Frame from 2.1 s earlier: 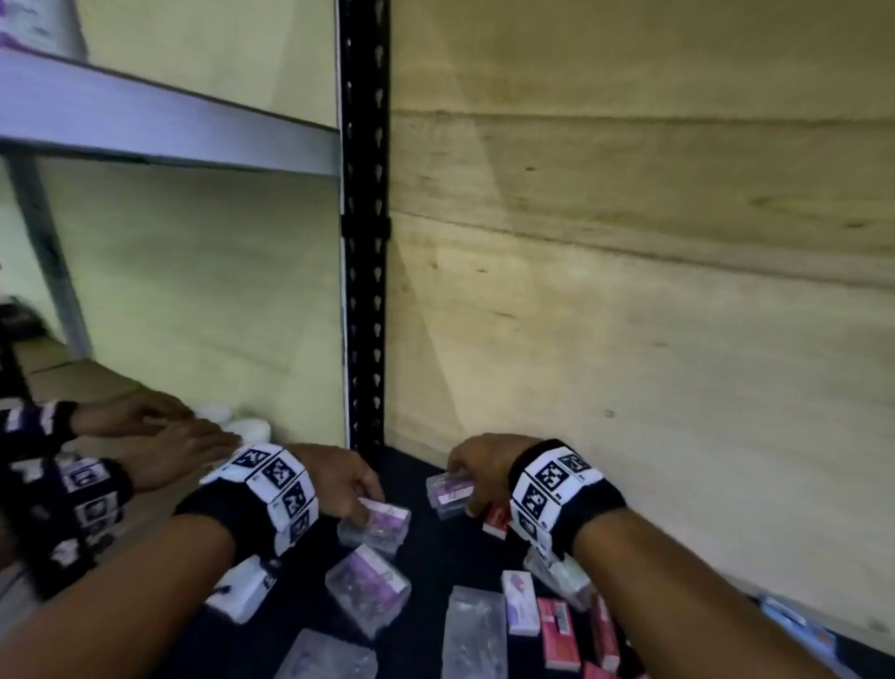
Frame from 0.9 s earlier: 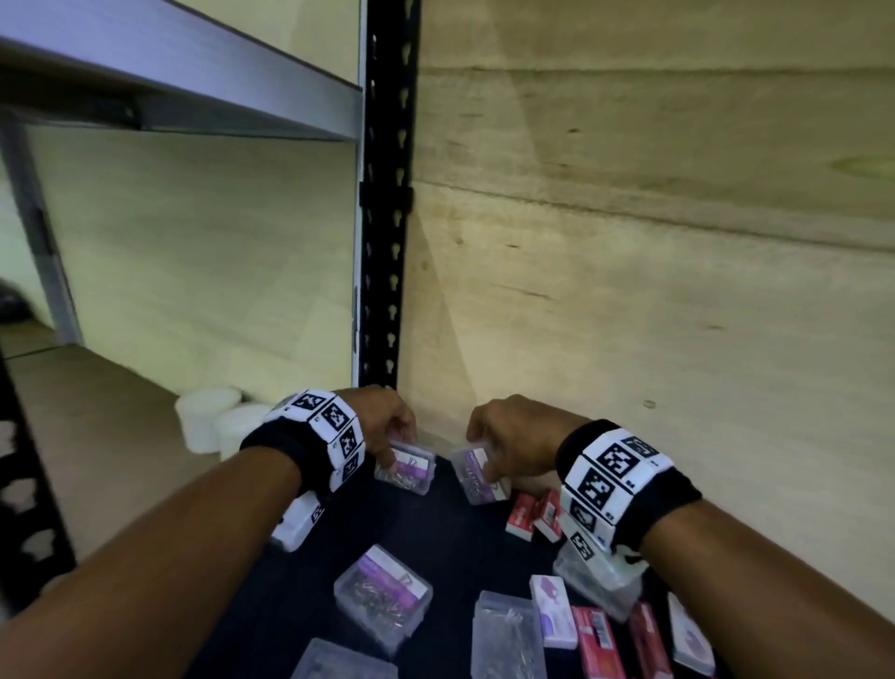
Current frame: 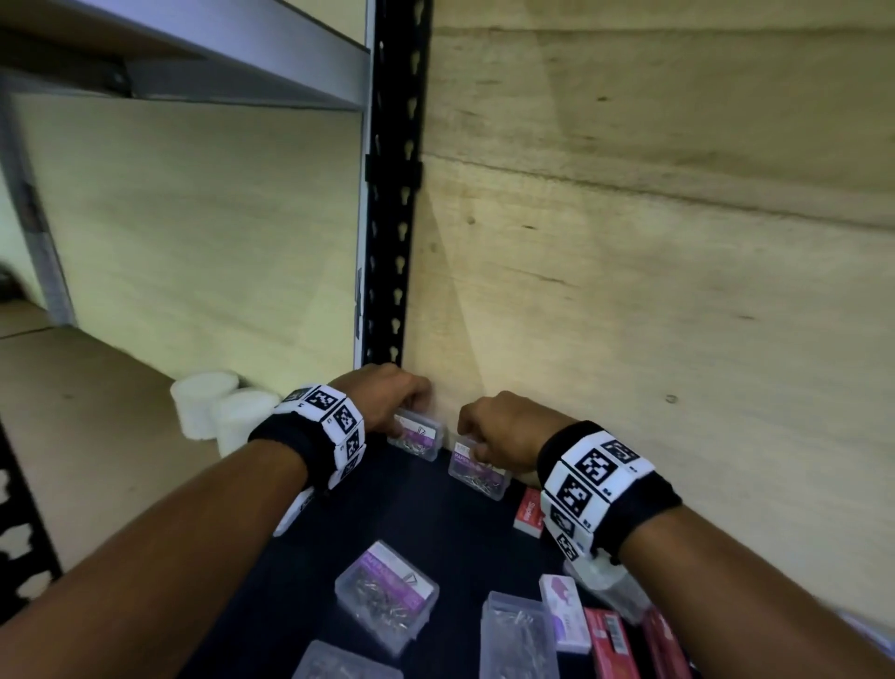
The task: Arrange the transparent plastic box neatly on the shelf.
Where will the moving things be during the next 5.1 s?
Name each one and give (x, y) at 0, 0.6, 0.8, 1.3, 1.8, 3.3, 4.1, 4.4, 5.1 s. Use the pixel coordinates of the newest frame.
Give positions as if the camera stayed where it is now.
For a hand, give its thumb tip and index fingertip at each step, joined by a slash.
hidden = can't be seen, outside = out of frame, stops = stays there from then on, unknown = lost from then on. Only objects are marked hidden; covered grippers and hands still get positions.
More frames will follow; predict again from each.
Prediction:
clear paper clip box with purple label: (386, 595) (386, 595) (386, 595) (387, 591) (377, 589) (377, 492) (393, 455) stops
clear paper clip box with purple label: (517, 637) (517, 637) (517, 637) (515, 641) (502, 591) (483, 507) (459, 484) stops
left hand: (395, 435)/(413, 411) (392, 476)/(395, 455) (388, 520)/(397, 508) (361, 592)/(409, 550) (346, 619)/(376, 562) (355, 491)/(371, 461) (375, 453)/(393, 429) (374, 460)/(399, 406) outside/(353, 665)
right hand: (473, 447)/(462, 428) (498, 448)/(473, 430) (504, 473)/(473, 443) outside/(490, 584) (465, 611)/(502, 622) (496, 546)/(485, 497) (465, 500)/(464, 462) (458, 491)/(451, 443) outside

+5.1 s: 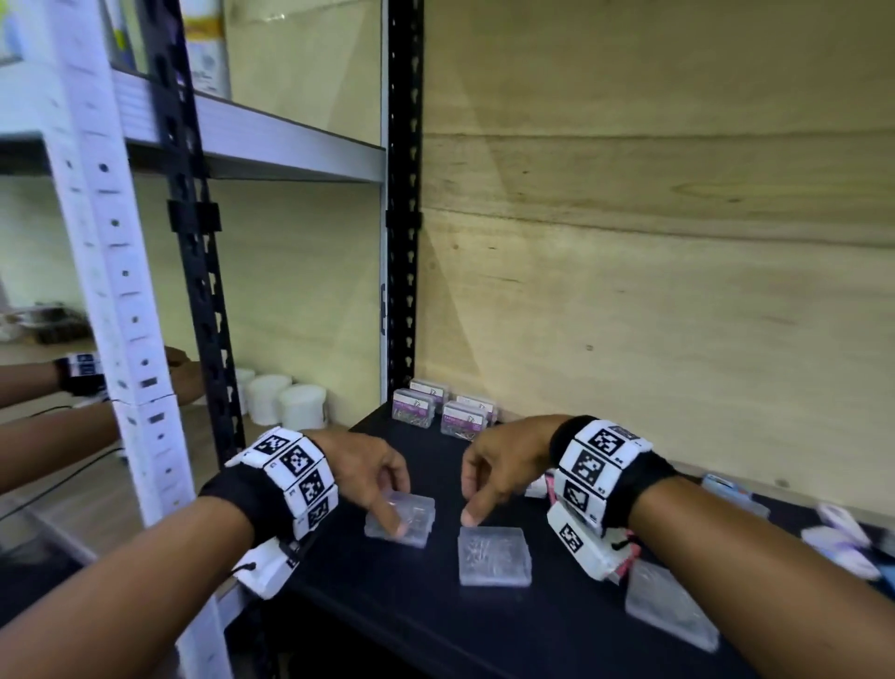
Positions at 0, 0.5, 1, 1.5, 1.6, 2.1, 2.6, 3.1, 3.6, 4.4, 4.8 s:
clear paper clip box with purple label: (401, 518) (418, 515) (436, 497) (436, 495) (436, 495) (427, 474) (399, 432) (400, 424) (400, 422) stops
clear paper clip box with purple label: (494, 556) (496, 543) (511, 509) (510, 507) (510, 507) (492, 490) (461, 451) (450, 442) (449, 441) hidden hidden
left hand: (404, 533)/(406, 498) (419, 523)/(428, 496) (439, 475)/(439, 484) (446, 482)/(442, 459) (442, 498)/(449, 459) (419, 471)/(438, 451) (386, 426)/(409, 410) (387, 419)/(409, 405) (390, 416)/(409, 398) (530, 445)/(536, 424) (589, 477)/(593, 459)
right hand: (463, 526)/(470, 500) (500, 579)/(484, 522) (511, 498)/(507, 496) (517, 509)/(510, 482) (517, 510)/(507, 478) (496, 487)/(487, 460) (463, 442)/(458, 423) (454, 434)/(448, 412) (452, 435)/(447, 414) (611, 440)/(612, 423) (715, 477)/(712, 459)

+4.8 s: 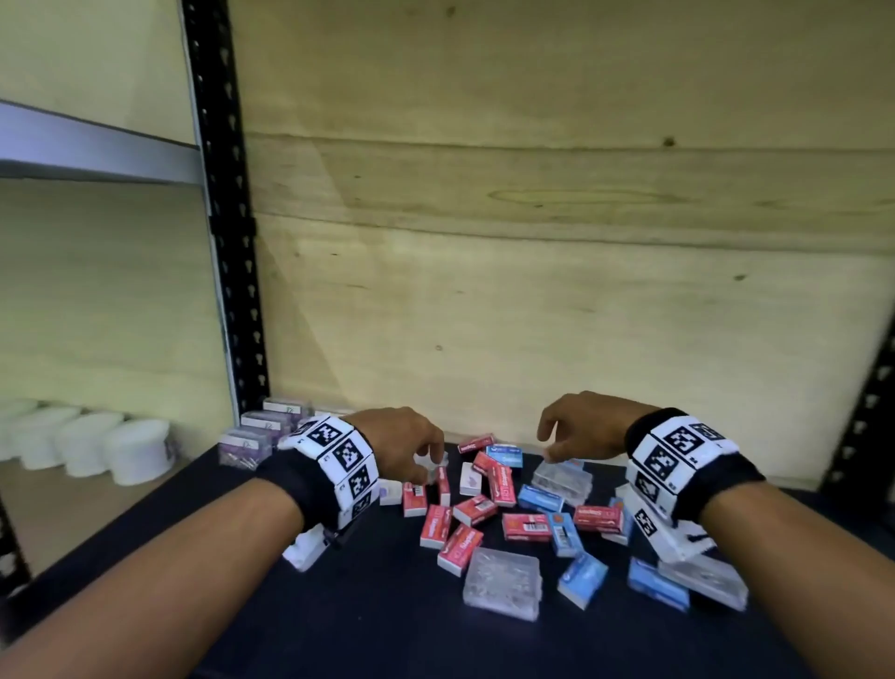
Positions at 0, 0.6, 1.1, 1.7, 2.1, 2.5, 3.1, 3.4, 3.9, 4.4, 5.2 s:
clear paper clip box with purple label: (429, 466) (423, 460) (426, 451) (366, 487) (271, 521) (238, 524) (239, 523) (238, 523) (236, 516) (224, 483) (222, 476)
clear paper clip box with purple label: (562, 480) (560, 479) (565, 472) (500, 462) (392, 497) (345, 510) (354, 521) (354, 520) (334, 518) (294, 490) (283, 480)
left hand: (433, 476)/(440, 457) (404, 465)/(431, 448) (427, 457)/(438, 441) (376, 462)/(374, 473) (281, 490)/(283, 502) (238, 494)/(245, 511) (240, 515)/(263, 481) (232, 523)/(264, 490) (232, 512)/(250, 490) (216, 484)/(234, 461) (235, 462)/(254, 441)
right hand: (541, 456)/(542, 439) (570, 493)/(569, 470) (571, 479)/(571, 462) (483, 417)/(510, 444) (369, 465)/(403, 477) (335, 475)/(359, 497) (358, 522)/(383, 510) (359, 526)/(368, 495) (346, 516)/(329, 492) (302, 490)/(289, 468) (321, 477)/(311, 449)

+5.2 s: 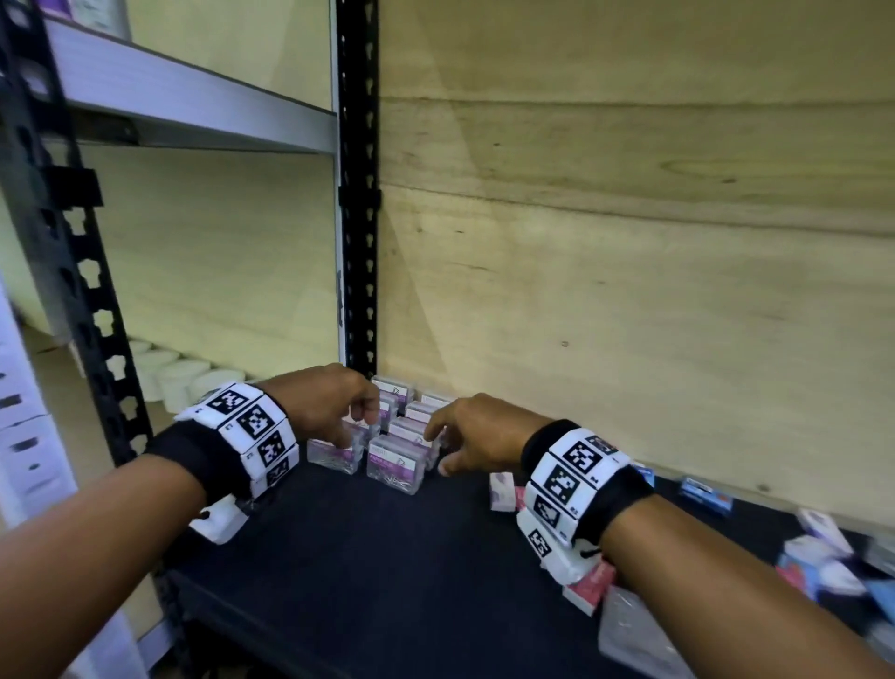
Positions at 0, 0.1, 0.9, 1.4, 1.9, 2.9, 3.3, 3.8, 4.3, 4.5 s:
clear paper clip box with purple label: (640, 636) (640, 636) (640, 630) (669, 660) outside outside outside (717, 664) (399, 524) (334, 507)
clear paper clip box with purple label: hidden hidden outside outside outside outside outside outside (517, 577) (442, 541)
left hand: (352, 442)/(371, 423) (383, 444)/(397, 426) (650, 662)/(671, 602) outside/(694, 646) outside outside outside (716, 671)/(722, 630) (389, 528)/(408, 498) (321, 507)/(340, 481)
right hand: (438, 472)/(426, 439) (471, 469)/(463, 440) outside outside outside outside outside outside (537, 576)/(526, 539) (458, 538)/(455, 518)

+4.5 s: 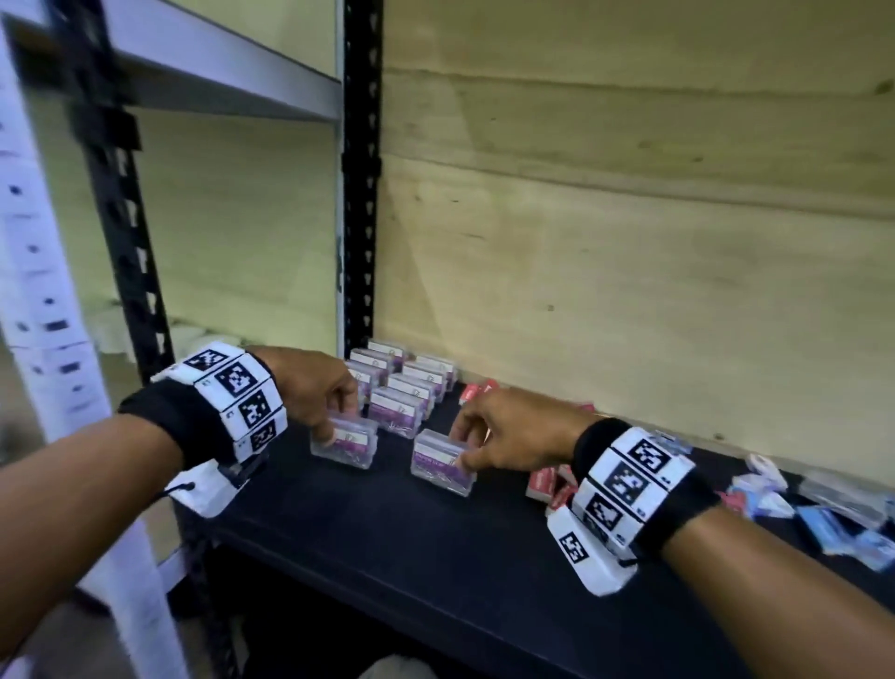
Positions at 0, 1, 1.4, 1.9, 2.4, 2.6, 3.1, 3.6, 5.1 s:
clear paper clip box with purple label: (344, 440) (318, 417) (322, 407) stops
clear paper clip box with purple label: (443, 462) (382, 436) stops
clear paper clip box with purple label: (843, 497) (843, 497) (843, 497) (843, 497) (843, 497) (849, 501) (842, 505) (852, 497) (473, 414)
clear paper clip box with purple label: hidden hidden hidden hidden outside outside outside outside (580, 444)
left hand: (332, 440)/(348, 419) (309, 413)/(327, 396) (346, 386)/(362, 366) (617, 441)/(609, 422) (836, 508)/(822, 485) (859, 509)/(859, 479) (836, 513)/(856, 488) (862, 490)/(865, 479) (485, 403)/(495, 390)
right hand: (455, 463)/(453, 448) (387, 427)/(392, 415) (432, 421)/(435, 403) (721, 470)/(719, 453) outside outside outside outside (582, 455)/(574, 425)

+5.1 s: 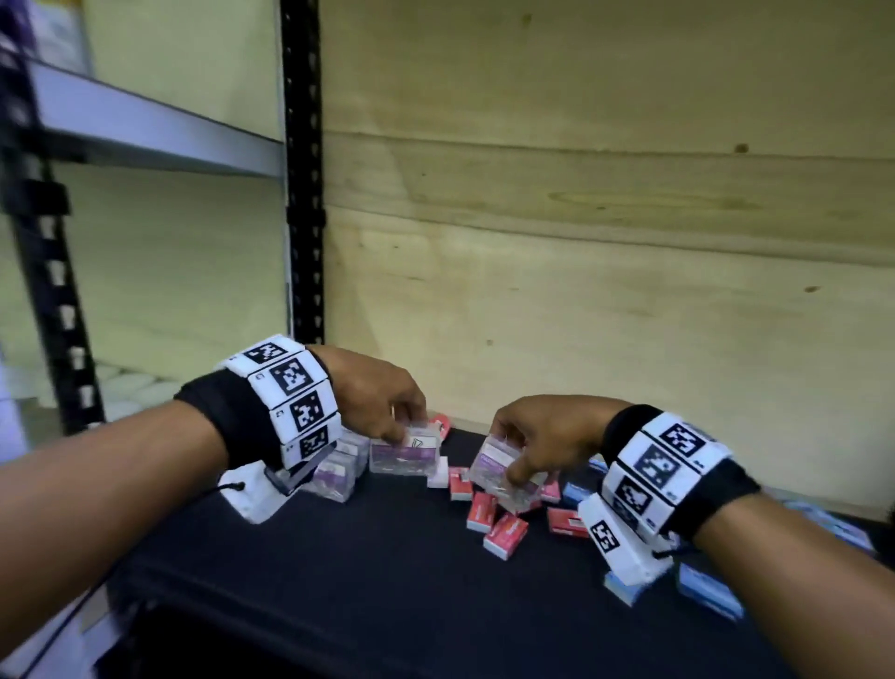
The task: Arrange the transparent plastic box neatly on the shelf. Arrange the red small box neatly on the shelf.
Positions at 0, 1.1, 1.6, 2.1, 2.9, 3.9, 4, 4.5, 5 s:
clear paper clip box with purple label: (404, 449) (222, 487) (233, 483) (230, 467) (230, 467) (230, 467) (230, 467) (230, 467) hidden
clear paper clip box with purple label: (505, 472) (291, 497) (290, 496) (290, 496) hidden hidden hidden hidden hidden
small white and purple staple box: (438, 473) (438, 473) (438, 473) (438, 473) (438, 473) (433, 481) (434, 481) (436, 464) (625, 474)
small white and purple staple box: (512, 473) (512, 473) (512, 473) (512, 473) (512, 473) (503, 454) (504, 453) (513, 435) (738, 474)
left hand: (412, 438)/(425, 425) (216, 474)/(247, 460) (229, 472)/(259, 461) (251, 451)/(279, 438) (432, 470)/(439, 445) (430, 472)/(428, 461) (436, 477)/(432, 461) (425, 472)/(430, 456) (626, 490)/(624, 459)
right hand: (507, 482)/(502, 454) (286, 499)/(286, 465) (283, 497)/(283, 465) (318, 479)/(320, 448) (518, 458)/(519, 446) (502, 467)/(507, 449) (502, 467)/(507, 451) (513, 450)/(509, 426) (732, 490)/(743, 484)

